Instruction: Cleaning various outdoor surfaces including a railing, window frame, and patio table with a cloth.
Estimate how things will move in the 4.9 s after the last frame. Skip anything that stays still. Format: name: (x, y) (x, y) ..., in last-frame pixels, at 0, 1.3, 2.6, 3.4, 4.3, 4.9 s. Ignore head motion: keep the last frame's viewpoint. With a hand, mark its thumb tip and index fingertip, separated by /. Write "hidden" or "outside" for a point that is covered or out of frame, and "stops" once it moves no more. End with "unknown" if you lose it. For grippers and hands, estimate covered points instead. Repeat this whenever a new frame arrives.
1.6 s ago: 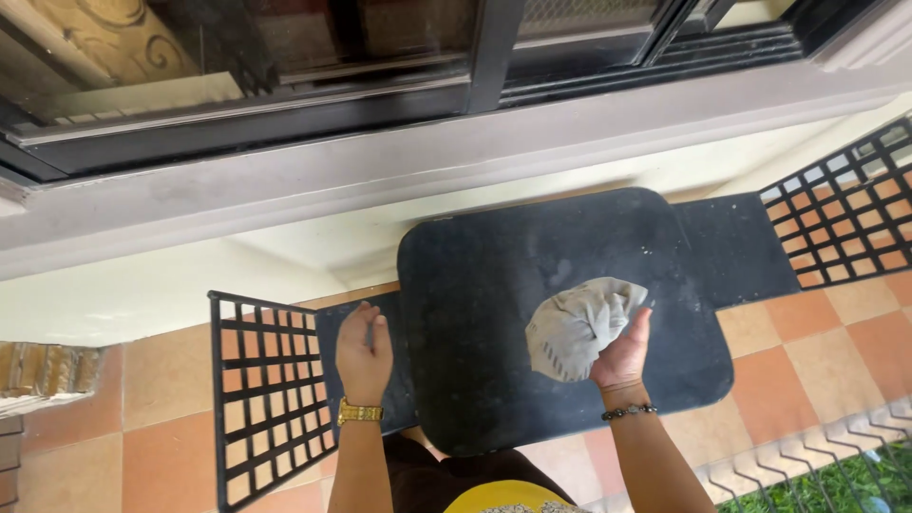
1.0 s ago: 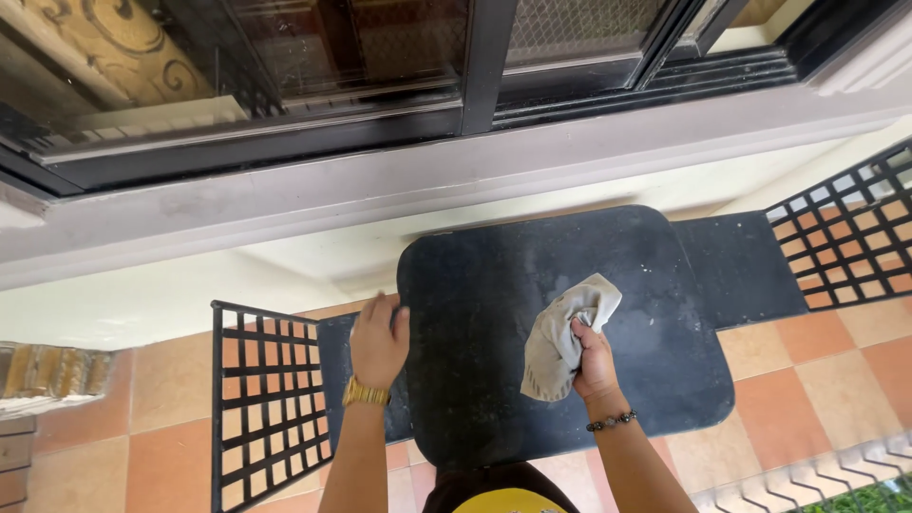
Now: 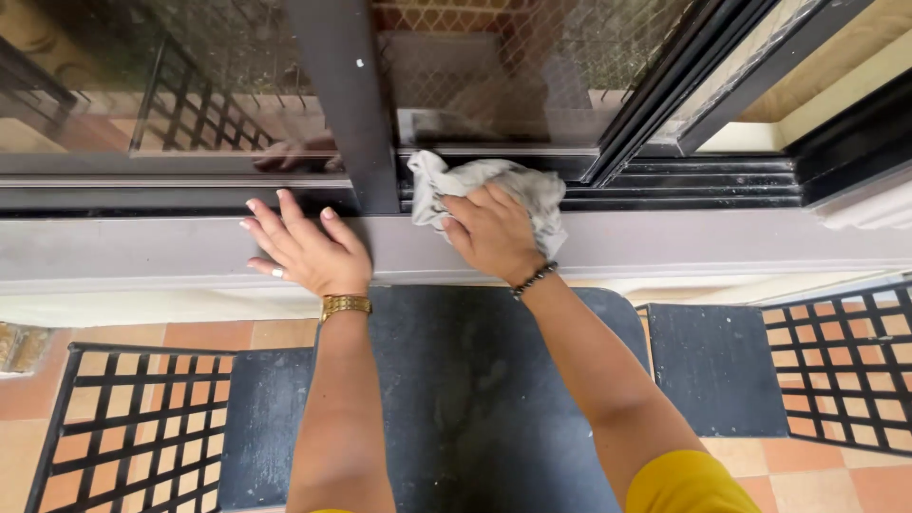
light gray cleaning cloth: (487, 197) (708, 140) (656, 195) (691, 211) (582, 225) (777, 225)
left hand: (328, 207)/(282, 189) (291, 214)/(248, 188) (272, 211)/(229, 185) (276, 207)/(233, 189) (300, 207)/(261, 181) (269, 242)/(229, 219)
right hand: (447, 221)/(447, 199) (708, 198)/(717, 163) (623, 214)/(622, 194) (653, 233)/(661, 209) (561, 245)/(560, 218) (813, 229)/(810, 186)

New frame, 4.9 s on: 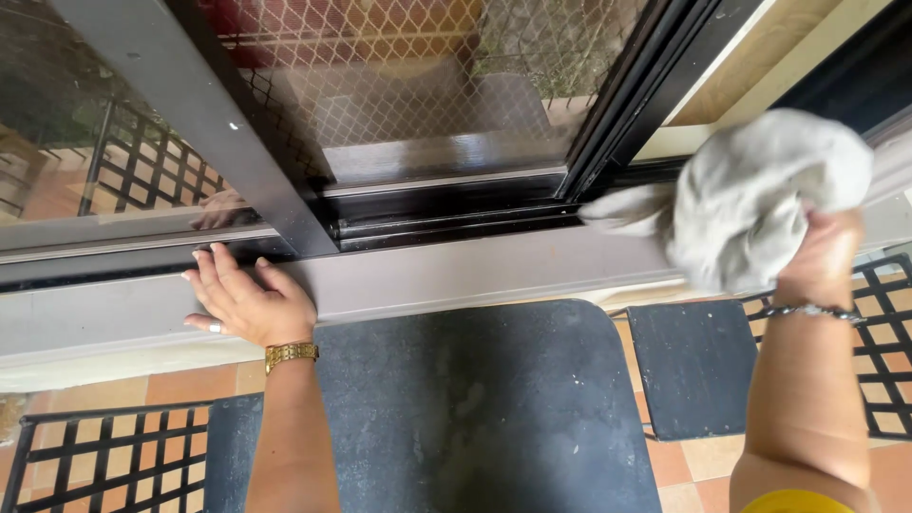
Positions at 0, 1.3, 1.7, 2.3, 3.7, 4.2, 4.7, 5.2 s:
light gray cleaning cloth: (755, 200) (677, 210) (904, 126) (687, 208) (529, 218) (599, 200) (624, 202) (430, 229)
left hand: (262, 261)/(221, 243) (241, 270)/(199, 246) (240, 268)/(197, 242) (234, 265)/(185, 254) (405, 486)/(407, 473) (411, 485)/(409, 471) (417, 489)/(416, 476) (414, 492)/(415, 479)
right hand: (791, 200)/(784, 158) (673, 233)/(668, 223) (905, 121)/outside (662, 229)/(672, 235) (495, 241)/(492, 225) (569, 222)/(577, 204) (611, 231)/(609, 212) (406, 265)/(406, 237)

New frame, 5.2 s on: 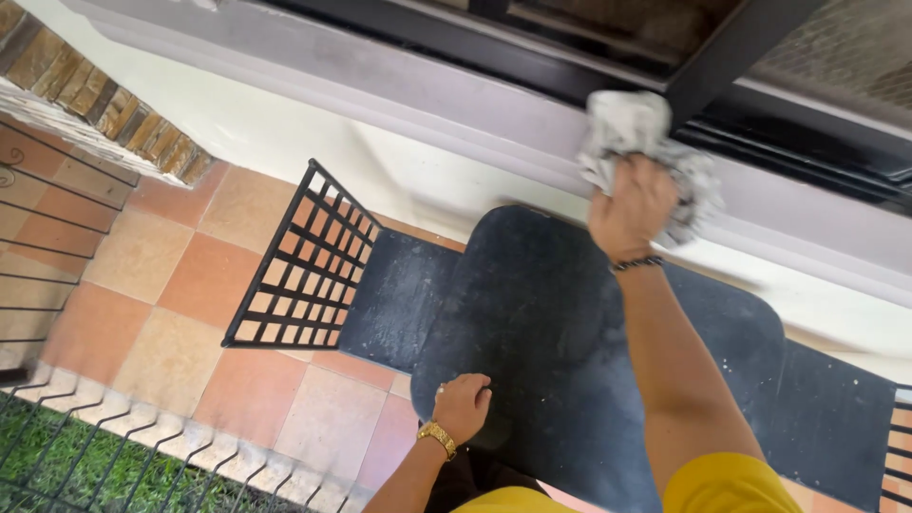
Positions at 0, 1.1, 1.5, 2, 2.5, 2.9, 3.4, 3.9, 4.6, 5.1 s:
light gray cleaning cloth: (644, 161) (655, 360) (641, 280) (619, 261) (642, 453) (564, 287) (488, 335) (469, 411) (610, 398) (408, 365)
left hand: (483, 393)/(485, 383) (467, 370)/(435, 352) (478, 401)/(439, 381) (455, 416)/(415, 395) (446, 420)/(405, 404) (468, 417)/(433, 397) (435, 413)/(421, 397) (515, 445)/(470, 395) (613, 440)/(627, 403) (436, 349)/(398, 340)
right hand: (596, 187)/(614, 159) (640, 376)/(700, 347) (583, 278)/(620, 256) (595, 277)/(620, 247) (600, 484)/(624, 447) (516, 318)/(541, 274) (465, 381)/(471, 335) (594, 446)/(613, 401) (639, 473)/(671, 425) (628, 467)/(659, 416)

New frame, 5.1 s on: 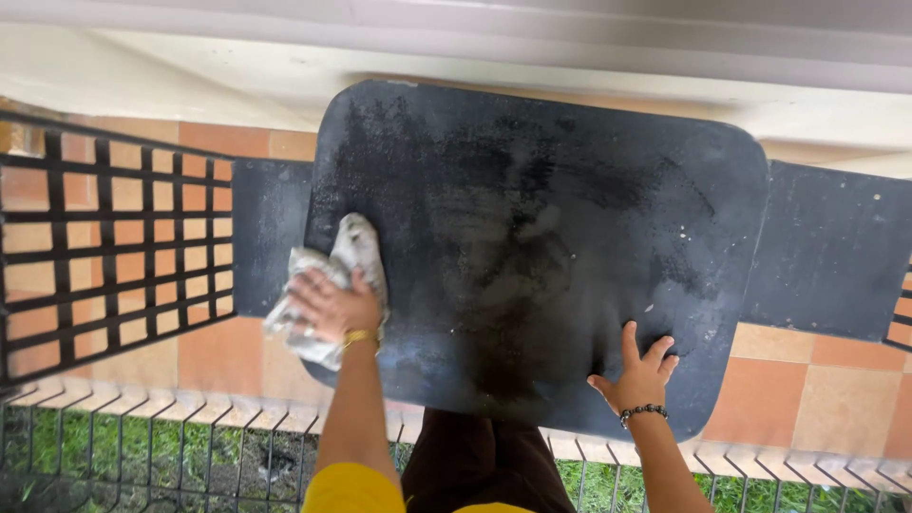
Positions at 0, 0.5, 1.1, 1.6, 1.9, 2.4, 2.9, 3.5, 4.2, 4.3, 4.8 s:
light gray cleaning cloth: (331, 292) (474, 150) (269, 277) (550, 336) (518, 300) (631, 237) (436, 109) (623, 282) (662, 296) (658, 289) (617, 265)
left hand: (364, 270)/(313, 265) (505, 169)/(496, 138) (326, 282)/(281, 254) (571, 391)/(581, 346) (545, 344)/(536, 288) (647, 286)/(654, 239) (501, 121)/(459, 80) (637, 337)/(655, 291) (656, 294)/(642, 290) (656, 284)/(643, 281) (663, 289)/(627, 256)
right hand: (592, 381)/(633, 325) (576, 393)/(615, 336) (547, 378)/(581, 318) (587, 370)/(600, 333) (585, 379)/(625, 335) (585, 385)/(617, 335) (588, 386)/(617, 333) (607, 392)/(631, 353) (852, 321)/(897, 296) outside outside

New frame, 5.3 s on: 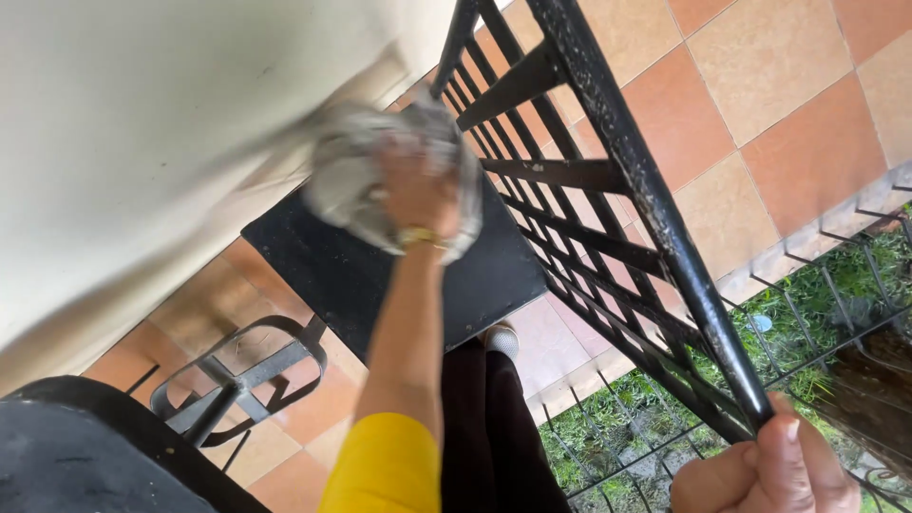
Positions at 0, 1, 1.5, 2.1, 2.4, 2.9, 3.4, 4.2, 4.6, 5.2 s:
light gray cleaning cloth: (392, 178) (453, 316) (586, 304) (779, 316) (722, 192) (631, 286) (481, 262) (434, 353) (454, 446) outside
left hand: (448, 168)/(419, 138) (462, 344)/(483, 330) (535, 277)/(549, 277) (837, 394)/(763, 304) (778, 211)/(731, 179) (627, 296)/(604, 285) (516, 276)/(474, 242) (438, 371)/(423, 349) (417, 447)/(435, 430) outside/(308, 509)
right hand: (761, 426)/(776, 405) (825, 468)/(832, 450) (798, 419)/(811, 398) (705, 385)/(717, 377) (718, 381)/(728, 362) (746, 404)/(755, 376) (772, 472)/(805, 434) (743, 412)/(759, 381) (733, 399)/(740, 381) (523, 436)/(566, 390)

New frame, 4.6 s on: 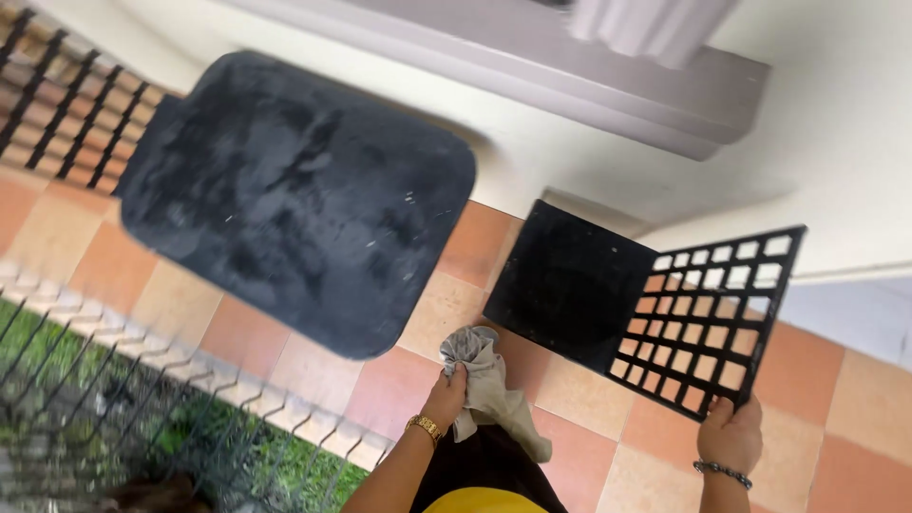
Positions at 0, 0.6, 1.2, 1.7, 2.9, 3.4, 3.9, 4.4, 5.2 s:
light gray cleaning cloth: (484, 382) (371, 371) (416, 322) (844, 85) (591, 52) outside (589, 4) outside (657, 53)
left hand: (459, 365)/(468, 369) (357, 371)/(370, 361) (413, 356)/(424, 304) (452, 319)/(467, 286) (460, 305)/(466, 281) (462, 311)/(467, 291) (441, 324)/(445, 305) (455, 341)/(461, 323) (399, 346)/(405, 336)
right hand: (729, 403)/(736, 395) (561, 372)/(611, 341) (430, 348)/(438, 321) (700, 128)/(822, 81) (539, 113)/(548, 11) outside (520, 8)/outside (506, 60)/outside (659, 74)/(688, 16)

